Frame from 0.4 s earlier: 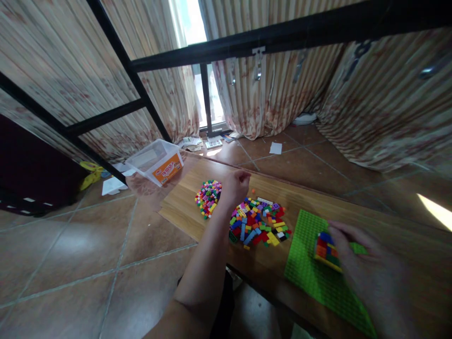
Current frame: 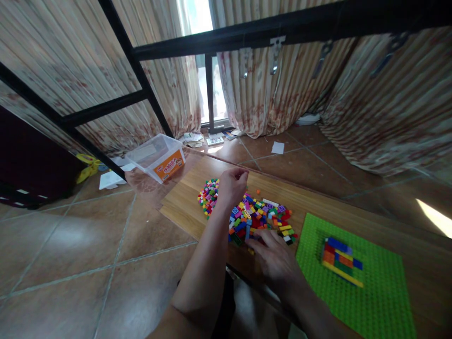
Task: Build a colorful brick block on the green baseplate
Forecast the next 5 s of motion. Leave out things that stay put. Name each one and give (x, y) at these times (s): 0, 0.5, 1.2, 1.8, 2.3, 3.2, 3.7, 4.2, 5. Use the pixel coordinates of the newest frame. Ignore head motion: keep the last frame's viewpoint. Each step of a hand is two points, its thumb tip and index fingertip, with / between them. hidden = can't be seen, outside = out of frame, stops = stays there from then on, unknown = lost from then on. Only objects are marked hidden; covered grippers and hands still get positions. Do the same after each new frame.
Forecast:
light blue brick: (248, 233) (248, 233) (345, 245) (322, 253) (327, 250) (326, 249) (328, 248) (328, 248) (328, 244)
left hand: (247, 174)/(252, 174) (249, 176)/(254, 177) (311, 224)/(317, 230) (325, 254)/(325, 260) (331, 253)/(330, 258) (329, 254)/(330, 257) (333, 251)/(332, 255) (332, 251)/(330, 248) (343, 260)/(334, 255)
right hand: (258, 248)/(245, 243) (254, 241)/(250, 240) (354, 240)/(348, 232) (335, 246)/(327, 242) (368, 245)/(360, 244) (340, 246)/(346, 241) (341, 246)/(345, 242) (346, 245)/(343, 237) (343, 244)/(336, 243)

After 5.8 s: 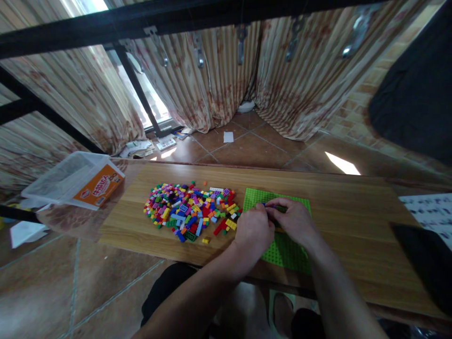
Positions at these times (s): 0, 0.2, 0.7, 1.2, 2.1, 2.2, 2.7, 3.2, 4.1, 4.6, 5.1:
left hand: (264, 220)/(262, 214) (261, 219)/(258, 214) (262, 217)/(263, 220) (264, 219)/(263, 222) (271, 221)/(263, 225) (266, 209)/(260, 218) (208, 176)/(209, 183) (181, 169)/(183, 176) (172, 172)/(174, 177) (171, 172)/(173, 177) (166, 172)/(169, 177)
right hand: (268, 208)/(265, 207) (269, 207)/(265, 207) (266, 206)/(265, 207) (265, 205)/(265, 207) (271, 202)/(269, 203) (284, 199)/(281, 197) (278, 227)/(268, 204) (278, 213)/(273, 192) (265, 222)/(261, 197) (227, 220)/(222, 210) (201, 237)/(202, 221)

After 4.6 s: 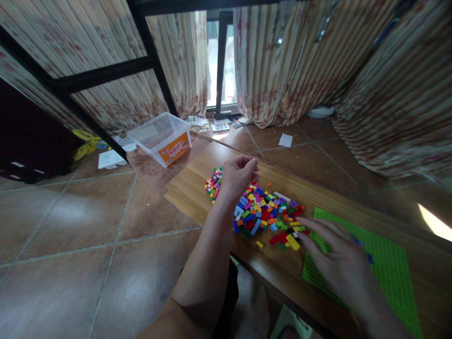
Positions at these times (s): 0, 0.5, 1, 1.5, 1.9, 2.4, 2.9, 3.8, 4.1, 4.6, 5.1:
light blue brick: (256, 227) (256, 227) (257, 226) (325, 218) (347, 235) (363, 251) (348, 245) (340, 246) (340, 247) (345, 248) (345, 248)
left hand: (259, 159)/(259, 165) (254, 158)/(253, 163) (256, 159)/(255, 164) (342, 216)/(330, 220) (350, 234)/(351, 233) (331, 233)/(330, 229) (345, 245)/(332, 232) (341, 246)/(330, 233) (341, 246)/(331, 233) (331, 196)/(325, 195) (240, 148)/(239, 150)
right hand: (303, 235)/(295, 221) (255, 235)/(260, 219) (256, 231)/(258, 217) (317, 227)/(331, 211) (336, 240)/(347, 223) (363, 262)/(363, 239) (348, 257)/(351, 236) (346, 256)/(352, 234) (351, 257)/(356, 233) unknown

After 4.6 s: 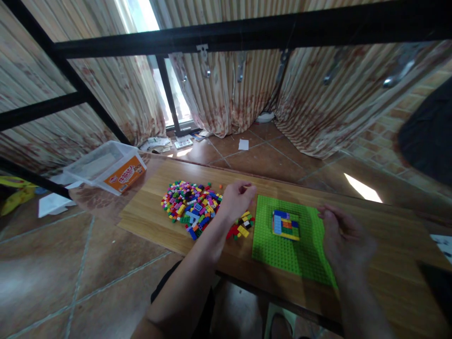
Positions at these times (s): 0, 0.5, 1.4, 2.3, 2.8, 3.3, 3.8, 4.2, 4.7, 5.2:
long white brick: (231, 195) (231, 195) (231, 196) (310, 213) (304, 219) (300, 217) (290, 220) stops
left hand: (256, 187)/(255, 187) (174, 165)/(176, 167) (164, 170)/(164, 167) (241, 182)/(243, 185) (274, 211)/(277, 215) (273, 213)/(275, 213) (274, 215)/(276, 214) (277, 215)/(274, 211) (281, 214)/(274, 213) (281, 214)/(276, 215)

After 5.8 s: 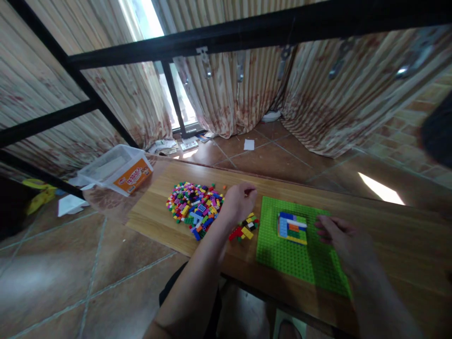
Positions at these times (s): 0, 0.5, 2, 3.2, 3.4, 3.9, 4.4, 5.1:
long red brick: hidden hidden (277, 215) (296, 225) (297, 225) (297, 224) (296, 225) (297, 228)
left hand: (253, 192)/(258, 194) (215, 213)/(222, 207) (268, 216)/(268, 218) (282, 219)/(281, 216) (283, 219)/(282, 217) (288, 219)/(282, 214) (287, 219)/(282, 214) (269, 189)/(267, 192)
right hand: (319, 218)/(317, 221) (314, 218)/(313, 217) (288, 225)/(286, 212) (304, 227)/(302, 226) (303, 228)/(302, 228) (304, 223)/(304, 224) (303, 222)/(304, 223) (333, 215)/(329, 220)

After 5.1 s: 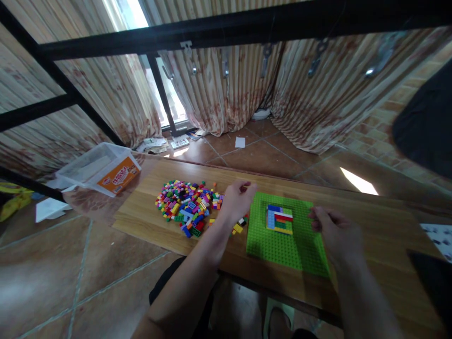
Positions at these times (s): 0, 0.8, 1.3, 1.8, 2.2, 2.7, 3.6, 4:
pile of colorful bricks: (194, 206) (194, 206) (198, 207) (202, 206) (206, 208) (199, 206) (203, 208) (198, 216)
left hand: (256, 185)/(255, 188) (144, 169)/(149, 169) (167, 195)/(164, 186) (176, 197)/(173, 189) (179, 209)/(174, 200) (179, 207)/(174, 198) (176, 205)/(170, 200) (169, 227)/(160, 214)
right hand: (314, 207)/(311, 212) (201, 249)/(193, 245) (184, 235)/(177, 228) (197, 226)/(192, 218) (231, 192)/(232, 187) (222, 197)/(223, 191) (330, 310)/(318, 292) outside

